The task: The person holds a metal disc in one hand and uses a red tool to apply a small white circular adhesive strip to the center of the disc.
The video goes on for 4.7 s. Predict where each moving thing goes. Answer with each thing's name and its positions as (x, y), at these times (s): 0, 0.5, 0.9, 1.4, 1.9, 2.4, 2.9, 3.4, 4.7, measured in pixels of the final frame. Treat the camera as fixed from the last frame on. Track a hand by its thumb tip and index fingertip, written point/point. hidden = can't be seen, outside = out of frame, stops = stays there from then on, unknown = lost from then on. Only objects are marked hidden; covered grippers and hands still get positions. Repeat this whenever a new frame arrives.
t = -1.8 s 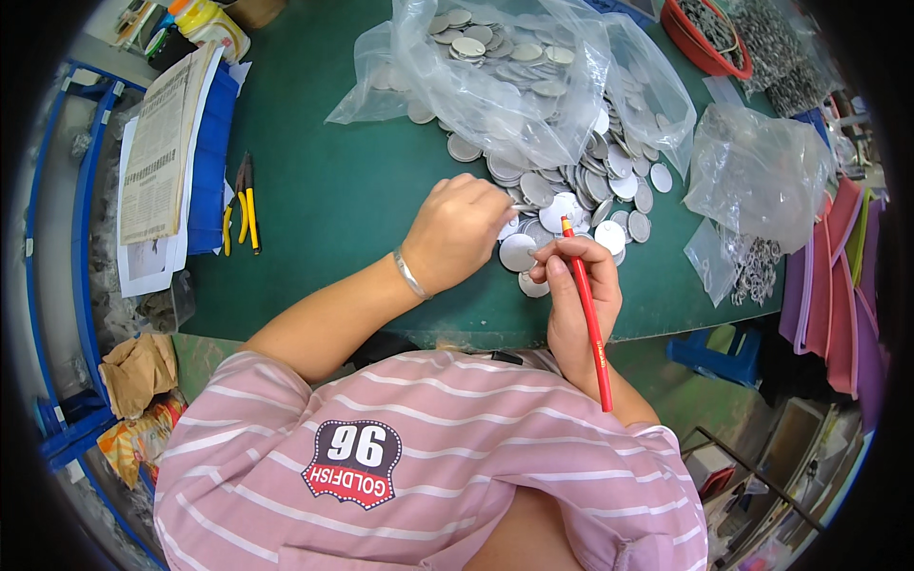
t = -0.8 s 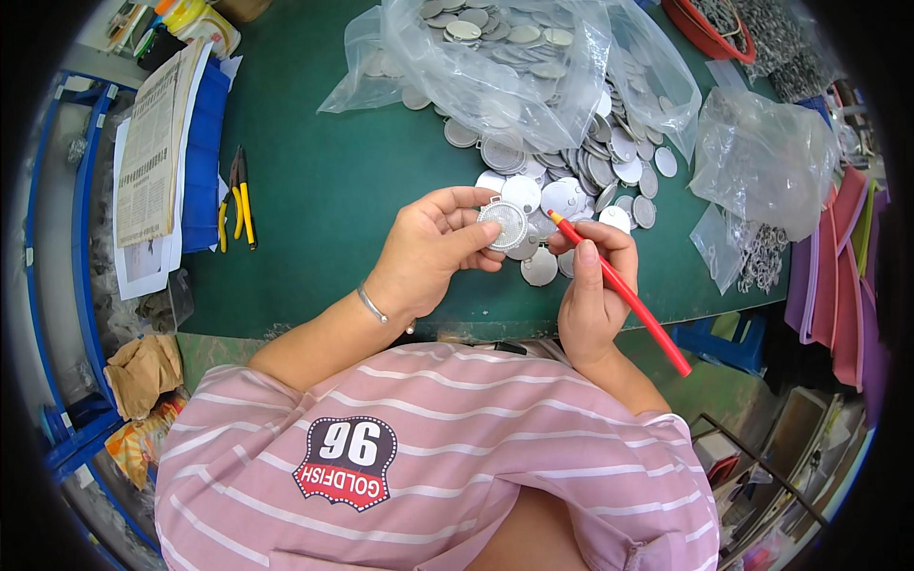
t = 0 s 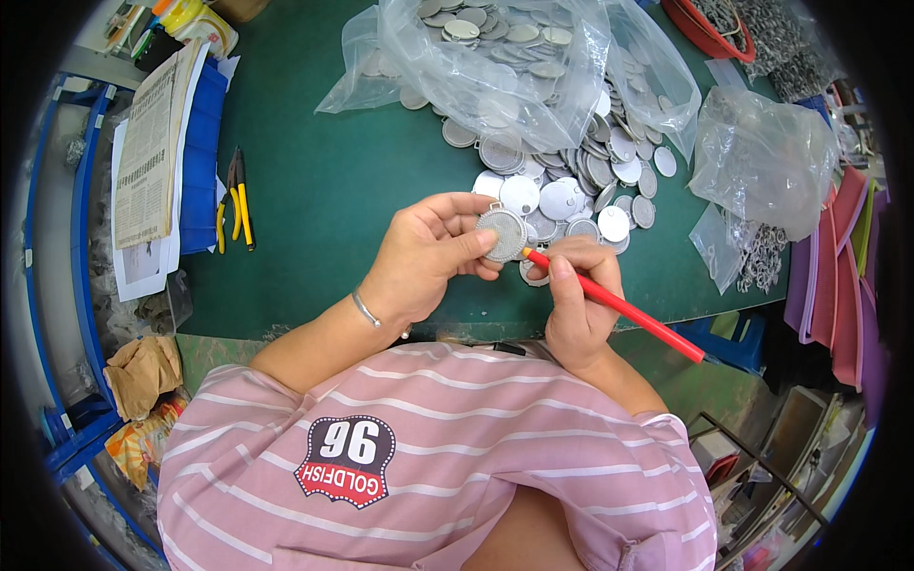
red pencil-like tool: (614, 303) (608, 314) (603, 313) (604, 309) (598, 314) (589, 312) (578, 299) (598, 295) (609, 291)
round silver metal disc: (500, 236) (495, 232) (492, 233) (497, 225) (491, 228) (502, 229) (513, 230) (515, 250) hidden
left hand: (491, 232)/(494, 207) (487, 224)/(486, 211) (486, 228)/(477, 212) (489, 223)/(485, 202) (485, 221)/(479, 209) (486, 221)/(490, 214) (480, 215)/(494, 215) (487, 221)/(494, 232) (486, 188)/(485, 177)
right hand: (557, 261)/(558, 262) (554, 270)/(559, 272) (548, 271)/(552, 271) (543, 270)/(546, 276) (542, 268)/(548, 269) (525, 271)/(531, 272) (523, 260)/(558, 231) (560, 239)/(564, 229) (582, 238)/(574, 207)

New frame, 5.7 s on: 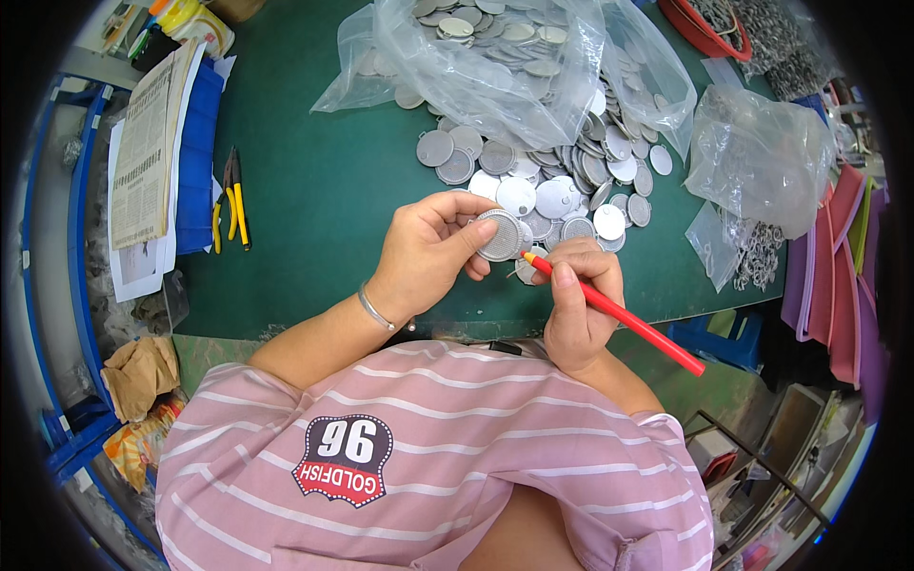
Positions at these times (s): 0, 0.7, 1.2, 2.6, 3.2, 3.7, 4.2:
red pencil-like tool: (614, 310) (610, 311) (612, 314) (616, 309) (625, 295) (579, 306) (590, 294)
round silver metal disc: (497, 236) (495, 236) (495, 237) (496, 245) (498, 248) (520, 238) (516, 228)
right hand: (558, 266)/(562, 267) (546, 268)/(553, 271) (559, 270)/(563, 266) (562, 267)/(567, 265) (572, 255)/(570, 253) (547, 250)/(571, 238) (555, 236)/(563, 224)

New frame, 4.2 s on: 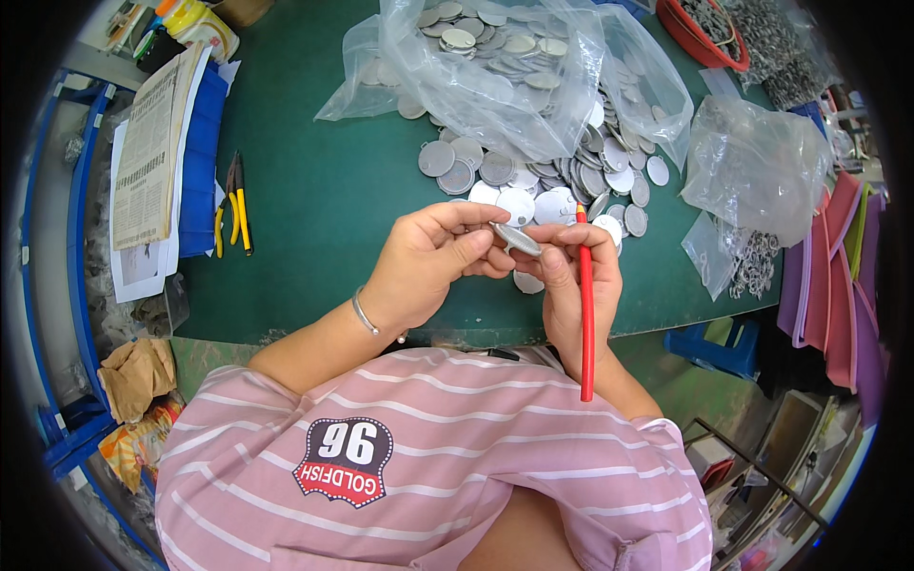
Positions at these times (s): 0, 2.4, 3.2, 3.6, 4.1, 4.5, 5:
red pencil-like tool: (587, 303) hidden (603, 325) (597, 324) (592, 327) (600, 313) (610, 310)
round silver metal disc: hidden (495, 212) (481, 219) (486, 224) (489, 230) (492, 237) (495, 241)
left hand: (490, 229)/(505, 225) (492, 200)/(488, 194) (479, 205)/(471, 197) (483, 207)/(471, 205) (485, 215)/(473, 207) (490, 225)/(479, 213) (492, 228)/(481, 216)

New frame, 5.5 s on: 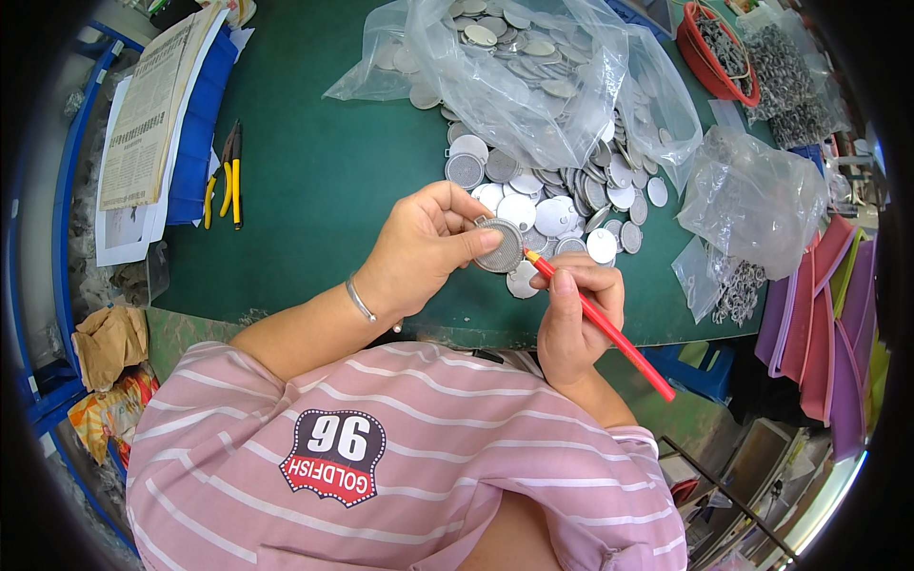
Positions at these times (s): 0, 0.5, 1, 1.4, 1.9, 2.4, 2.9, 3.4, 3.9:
red pencil-like tool: (601, 323) (601, 326) (589, 336) (588, 335) (584, 341) (566, 343) (568, 349) (566, 348) (578, 353)
left hand: (500, 233)/(487, 217) (487, 214)/(476, 212) (493, 217)/(480, 215) (490, 223)/(480, 215) (486, 213)/(477, 213) (488, 219)/(476, 214) (487, 224)/(479, 227) (484, 217)/(476, 220) (478, 206)/(477, 215)
right hand: (559, 274)/(567, 275) (560, 276)/(568, 277) (542, 286)/(557, 285) (539, 282)/(551, 282) (534, 290)/(550, 290) (512, 289)/(531, 290) (513, 294)/(531, 295) (512, 292)/(532, 294) (525, 294)/(541, 296)

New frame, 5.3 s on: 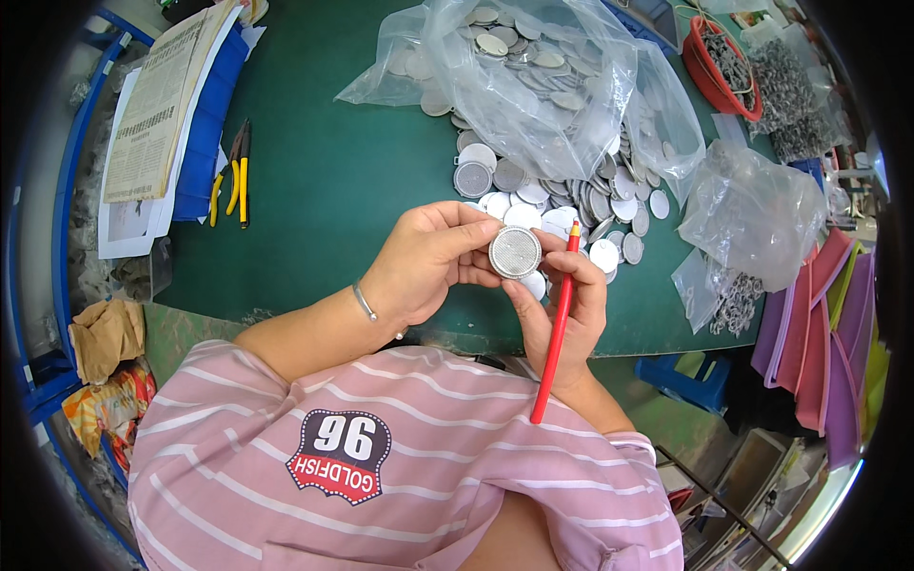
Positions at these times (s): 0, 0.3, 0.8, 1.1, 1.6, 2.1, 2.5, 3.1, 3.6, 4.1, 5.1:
red pencil-like tool: (560, 323) (565, 323) (575, 322) (596, 321) (598, 328) (597, 331) (591, 327) (574, 323) (615, 331) (612, 333) (606, 336)
round silver metal disc: (514, 253) (521, 249) (529, 260) (526, 255) (539, 240) hidden hidden hidden hidden hidden hidden
round silver metal disc: hidden hidden hidden hidden hidden (478, 184) (470, 183) (508, 239) (508, 244) stops
left hand: (489, 219)/(499, 227) (489, 222)/(507, 224) (503, 237)/(507, 236) (499, 234)/(504, 235) (509, 218)/(516, 220) (503, 127)/(510, 122) (469, 183)/(461, 160) (503, 236)/(499, 220) (505, 241)/(502, 224) (507, 250)/(504, 233) (503, 247)/(499, 231)
right hand: (511, 285)/(551, 257) (515, 283)/(563, 254) (550, 269)/(562, 253) (573, 265)/(577, 250) (579, 271)/(588, 257) (577, 274)/(588, 260) (566, 273)/(575, 262) (551, 268)/(563, 248) (583, 288)/(584, 281) unknown

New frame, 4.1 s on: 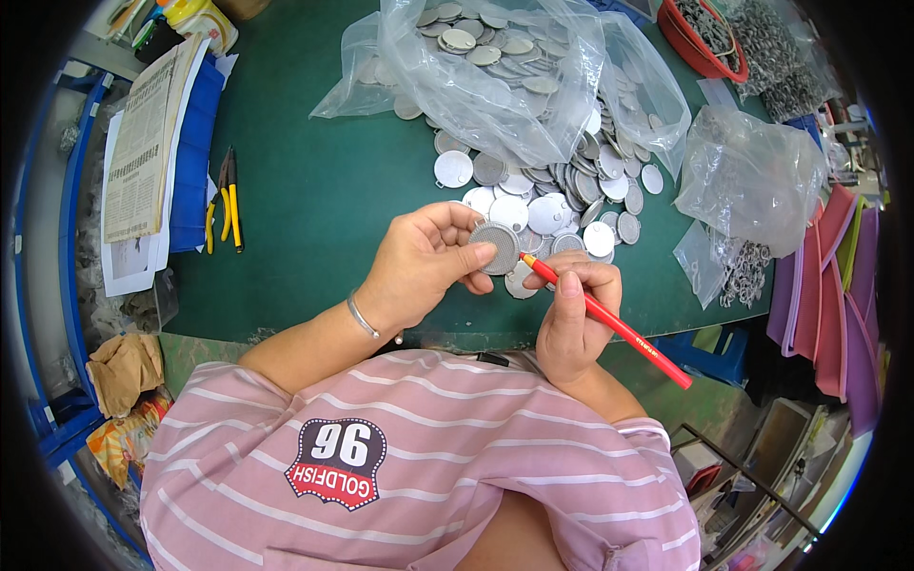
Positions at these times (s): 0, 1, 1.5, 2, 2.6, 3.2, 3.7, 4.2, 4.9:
red pencil-like tool: (608, 319) (602, 323) (601, 328) (597, 326) (588, 336) (584, 332) (564, 316) (574, 313) (586, 317)
round silver metal disc: (493, 248) (489, 246) (486, 241) (489, 242) (485, 240) (485, 237) (507, 271) (502, 255) hidden
left hand: (491, 246)/(489, 228) (486, 243)/(482, 227) (482, 235)/(476, 228) (487, 234)/(480, 228) (484, 230)/(488, 215) (479, 220)/(488, 212) (491, 237)/(506, 237) (480, 216)/(480, 233) (468, 176)/(463, 158)

